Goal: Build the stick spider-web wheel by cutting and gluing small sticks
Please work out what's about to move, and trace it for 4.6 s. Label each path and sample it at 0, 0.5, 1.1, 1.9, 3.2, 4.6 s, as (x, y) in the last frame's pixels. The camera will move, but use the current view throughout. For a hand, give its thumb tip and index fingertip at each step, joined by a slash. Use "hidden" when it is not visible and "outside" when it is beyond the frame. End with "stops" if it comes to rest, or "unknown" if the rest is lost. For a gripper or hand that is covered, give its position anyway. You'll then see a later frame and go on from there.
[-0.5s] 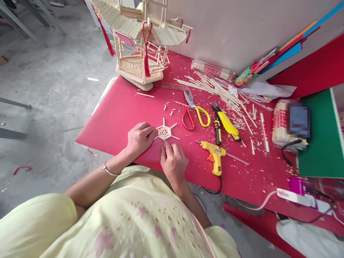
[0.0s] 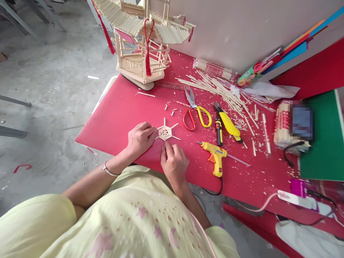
black and yellow snips: (219, 125) (219, 125) (219, 125) (219, 125) (219, 125) (179, 139)
short wooden stick: (159, 128) (160, 128) (159, 128) (160, 128) (150, 116) (152, 105)
left hand: (155, 131)/(157, 132) (156, 131)/(157, 132) (156, 131)/(158, 132) (156, 130)/(158, 132) (145, 118)/(146, 119) (150, 110)/(150, 111)
right hand: (165, 149)/(166, 141) (165, 149)/(166, 141) (164, 149)/(165, 142) (164, 149)/(166, 142) (234, 121)/(239, 118) (177, 156)/(170, 139)

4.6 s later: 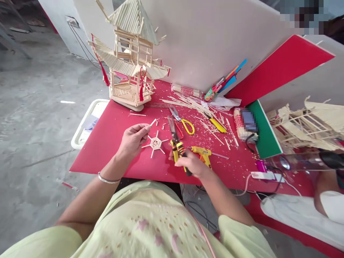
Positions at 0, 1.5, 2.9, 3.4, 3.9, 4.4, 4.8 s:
black and yellow snips: (177, 146) (161, 142) (171, 152) (173, 144) (184, 145) (165, 145) (207, 119)
short wooden stick: (152, 123) (155, 130) (159, 133) (165, 125) (163, 124) (161, 122) (159, 121)
left hand: (152, 128)/(150, 128) (153, 133)/(150, 134) (159, 133)/(158, 137) (163, 125)/(166, 126) (155, 119)/(158, 120) (163, 128)/(166, 118) (162, 123)/(161, 123)
right hand: (178, 160)/(169, 148) (167, 157)/(164, 142) (173, 171)/(165, 160) (174, 161)/(164, 150) (179, 167)/(169, 151) (174, 162)/(158, 155) (202, 132)/(208, 128)

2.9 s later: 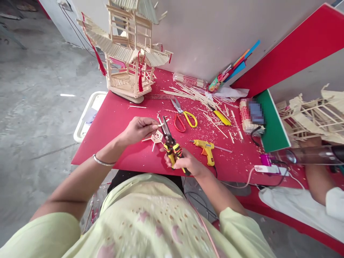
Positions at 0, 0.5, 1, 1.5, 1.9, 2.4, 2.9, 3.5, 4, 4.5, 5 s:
red and yellow scissors: (182, 115) (182, 115) (182, 115) (182, 115) (182, 115) (180, 112) (181, 112) (164, 119) (167, 121) (169, 123) (175, 122)
black and yellow snips: (171, 145) (175, 137) (185, 137) (165, 137) (210, 110) (207, 117) stops
short wooden stick: (160, 125) (165, 117) (163, 116) (161, 114) (160, 113) (156, 109) (155, 107) (157, 111) (162, 112) (162, 110) (159, 108)
left hand: (160, 126)/(158, 130) (164, 117)/(166, 118) (155, 111)/(158, 112) (163, 120)/(166, 110) (163, 115)/(161, 115) (159, 112)/(157, 111) (157, 109)/(155, 108) (159, 109)/(157, 109) (164, 111)/(162, 112) (164, 111)/(161, 110) (162, 110)/(160, 109)
right hand: (174, 164)/(166, 153) (175, 155)/(165, 144) (180, 161)/(170, 144) (176, 156)/(158, 148) (205, 124)/(212, 120) (182, 123)/(186, 111) (172, 119)/(184, 105) (160, 124)/(166, 111) (172, 126)/(169, 121) (168, 126)/(168, 125) (169, 122)/(170, 117)

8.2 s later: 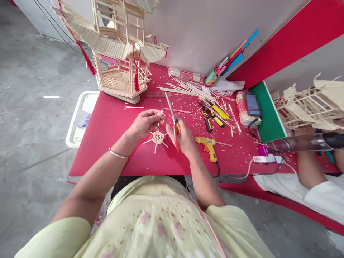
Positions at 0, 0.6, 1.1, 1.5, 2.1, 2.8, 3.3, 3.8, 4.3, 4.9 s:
red and yellow scissors: (175, 123) (167, 122) (167, 119) (171, 118) (175, 112) (180, 114) stops
yellow hot glue gun: (208, 145) (208, 145) (208, 145) (208, 145) (208, 145) (207, 144) (202, 138) (169, 125) stops
short wooden stick: (162, 113) (160, 116) (162, 111) (166, 106) (165, 110) (152, 135) stops
left hand: (163, 115)/(161, 116) (163, 115)/(160, 115) (167, 109)/(162, 111) (172, 107)/(167, 109) (169, 112)/(164, 113) (155, 136)/(151, 137) (154, 137)/(150, 141) stops
right hand: (167, 126)/(171, 119) (160, 129)/(167, 119) (165, 122)/(167, 119) (171, 120)/(169, 120) (174, 117)/(179, 111) (211, 154)/(213, 147) (204, 149)/(205, 144) (166, 136)/(168, 133) stops

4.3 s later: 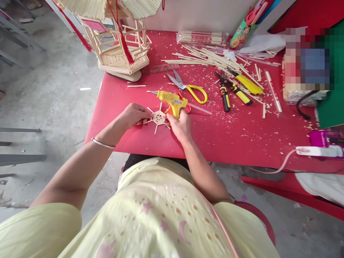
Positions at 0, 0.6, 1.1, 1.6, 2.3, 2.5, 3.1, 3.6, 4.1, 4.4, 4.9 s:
red and yellow scissors: (187, 89) (187, 89) (187, 89) (187, 89) (187, 89) (187, 89) (187, 89) (180, 88) (176, 76) (156, 94) (154, 95)
yellow hot glue gun: (174, 101) (172, 102) (171, 102) (172, 102) (171, 102) (172, 101) (220, 113) (219, 118) stops
short wooden stick: (152, 115) (153, 115) (152, 115) (152, 116) (152, 115) (151, 116) (158, 106) (160, 94) (141, 84) (141, 86) (139, 87)
left hand: (155, 117)/(147, 120) (155, 118)/(148, 120) (157, 117)/(149, 120) (157, 117)/(148, 120) (156, 117)/(149, 120) (155, 116)/(148, 120) (158, 107)/(156, 110) (159, 97)/(160, 98) (141, 84)/(146, 85) (141, 84)/(144, 85) (139, 84)/(142, 86)
right hand: (168, 114)/(170, 110) (168, 114)/(169, 112) (166, 114)/(169, 112) (166, 114)/(169, 112) (167, 113)/(169, 111) (167, 113)/(169, 112) (218, 124)/(221, 124) (185, 100)/(190, 85) (164, 80)/(174, 69) (151, 103)/(158, 87) (147, 102)/(153, 88)

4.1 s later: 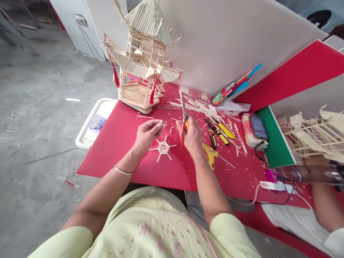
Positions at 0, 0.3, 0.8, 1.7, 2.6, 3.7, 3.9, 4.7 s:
red and yellow scissors: (184, 120) (167, 130) (165, 130) (166, 130) (181, 121) stops
yellow hot glue gun: (210, 154) (210, 154) (210, 154) (210, 154) (209, 152) (177, 138) (177, 138) (172, 136)
short wooden stick: (162, 123) (160, 124) (158, 124) (159, 123) (167, 131) (162, 145) stops
left hand: (164, 124)/(163, 123) (162, 124)/(162, 123) (160, 122)/(160, 123) (162, 123)/(161, 123) (169, 134)/(165, 134) (165, 146)/(157, 149) stops
right hand: (178, 123)/(184, 115) (165, 138)/(171, 126) (162, 136)/(167, 125) (163, 135)/(168, 132) (209, 164)/(215, 160) (184, 150)/(184, 142) (184, 150)/(184, 143) (172, 147)/(176, 143)

